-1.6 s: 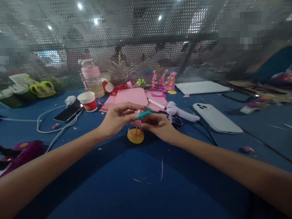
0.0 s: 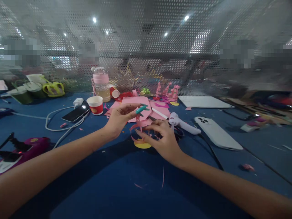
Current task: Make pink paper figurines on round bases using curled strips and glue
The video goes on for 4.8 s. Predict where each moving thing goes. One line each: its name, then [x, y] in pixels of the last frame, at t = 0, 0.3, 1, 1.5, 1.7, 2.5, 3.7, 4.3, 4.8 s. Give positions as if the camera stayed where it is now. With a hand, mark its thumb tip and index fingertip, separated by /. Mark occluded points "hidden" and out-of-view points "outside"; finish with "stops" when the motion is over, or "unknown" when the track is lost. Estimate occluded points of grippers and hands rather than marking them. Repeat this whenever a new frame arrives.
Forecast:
pink paper figurine on yellow round base: [141, 132] [142, 135] [141, 137] [140, 138] [141, 138] [145, 136] [144, 135] [144, 137] [144, 138]
left hand: [140, 112]/[142, 106] [144, 126]/[141, 105] [144, 128]/[139, 121] [144, 127]/[139, 122] [144, 125]/[142, 119] [145, 131]/[141, 121] [148, 135]/[144, 129] [148, 135]/[145, 133] [148, 136]/[146, 136]
right hand: [140, 133]/[142, 132] [139, 132]/[139, 136] [136, 137]/[139, 141] [137, 138]/[140, 141] [138, 137]/[139, 142] [142, 135]/[142, 137] [143, 143]/[145, 140] [149, 146]/[151, 148] [150, 146]/[150, 148]

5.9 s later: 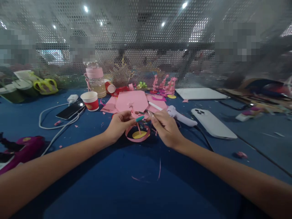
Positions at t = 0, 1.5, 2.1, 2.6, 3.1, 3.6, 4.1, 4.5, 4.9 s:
pink paper figurine on yellow round base: [138, 126] [137, 127] [137, 124] [132, 119] [133, 122] [139, 125] [139, 125] [139, 126] [136, 121]
left hand: [139, 120]/[136, 116] [140, 127]/[139, 116] [141, 124]/[138, 116] [138, 121]/[132, 115] [139, 123]/[137, 115] [142, 129]/[139, 111] [141, 131]/[138, 109] [140, 130]/[139, 114] [139, 125]/[134, 111]
right hand: [151, 116]/[149, 126] [139, 130]/[135, 132] [143, 127]/[138, 121] [141, 123]/[141, 129] [140, 125]/[143, 126] [138, 123]/[139, 122] [140, 122]/[140, 119] [137, 126]/[137, 121] [153, 114]/[141, 117]

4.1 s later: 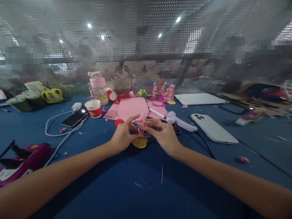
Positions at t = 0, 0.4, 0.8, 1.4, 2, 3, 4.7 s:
left hand: [143, 136]/[140, 116] [142, 136]/[141, 120] [141, 131]/[136, 117] [141, 136]/[139, 126] [142, 139]/[144, 126] [143, 136]/[144, 132] [141, 131]/[139, 127]
right hand: [142, 128]/[142, 125] [139, 132]/[139, 127] [154, 120]/[143, 123] [142, 135]/[150, 136] [144, 134]/[148, 136] [143, 130]/[148, 134] [175, 120]/[187, 120]

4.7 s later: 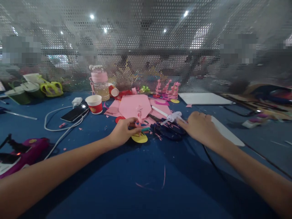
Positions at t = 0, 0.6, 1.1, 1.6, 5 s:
white hot glue gun: [180, 120] [186, 116] [198, 113] [177, 127] hidden
left hand: [143, 129]/[141, 124] [144, 131]/[140, 126] [144, 132]/[143, 128] [145, 136]/[144, 130] [144, 136]/[143, 128]
right hand: [179, 119]/[191, 119] [177, 118]/[186, 116] [187, 119]/[179, 120] [170, 140]/[166, 138] unknown

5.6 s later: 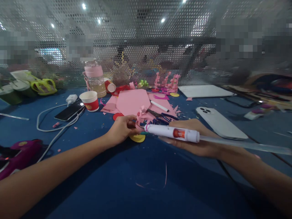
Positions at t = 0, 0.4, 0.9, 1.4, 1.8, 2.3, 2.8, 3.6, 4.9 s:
pink paper figurine on yellow round base: [139, 125] [139, 125] [139, 124] [133, 117] [134, 118] [131, 117] [134, 118] [134, 120] [136, 122]
white hot glue gun: [172, 133] [170, 133] [181, 131] [211, 102] [179, 113] [184, 116] stops
left hand: [142, 134]/[141, 125] [142, 134]/[140, 125] [142, 133]/[139, 125] [136, 125]/[132, 113] [134, 127]/[132, 113] [128, 127]/[131, 114] [136, 125]/[133, 113] [140, 129]/[134, 114] [138, 130]/[136, 114]
right hand: [165, 140]/[175, 141] [163, 140]/[175, 142] [170, 136]/[177, 137] [190, 105]/[198, 108] [180, 112]/[184, 105] [129, 131]/[140, 129] [134, 125]/[140, 120] [135, 122]/[141, 126] [136, 121]/[141, 125]

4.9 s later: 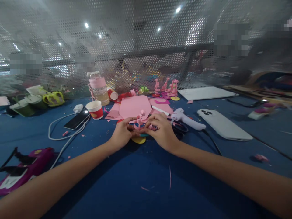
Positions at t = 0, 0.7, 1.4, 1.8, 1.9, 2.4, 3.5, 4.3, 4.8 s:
pink paper figurine on yellow round base: [140, 127] [140, 128] [140, 126] [141, 127] [141, 127] [134, 120] [141, 114] stops
left hand: [141, 135]/[139, 119] [142, 135]/[140, 119] [142, 135]/[139, 119] [142, 135]/[140, 118] [143, 136]/[141, 118] [142, 128]/[132, 116] [129, 113]/[129, 110] [134, 123]/[132, 113] [129, 121]/[136, 118]
right hand: [139, 127]/[145, 130] [139, 128]/[145, 128] [138, 127]/[146, 127] [137, 128]/[146, 127] [137, 128]/[145, 127] [140, 127]/[149, 123] [151, 128]/[143, 129] [153, 126]/[145, 127] [153, 125]/[147, 125]

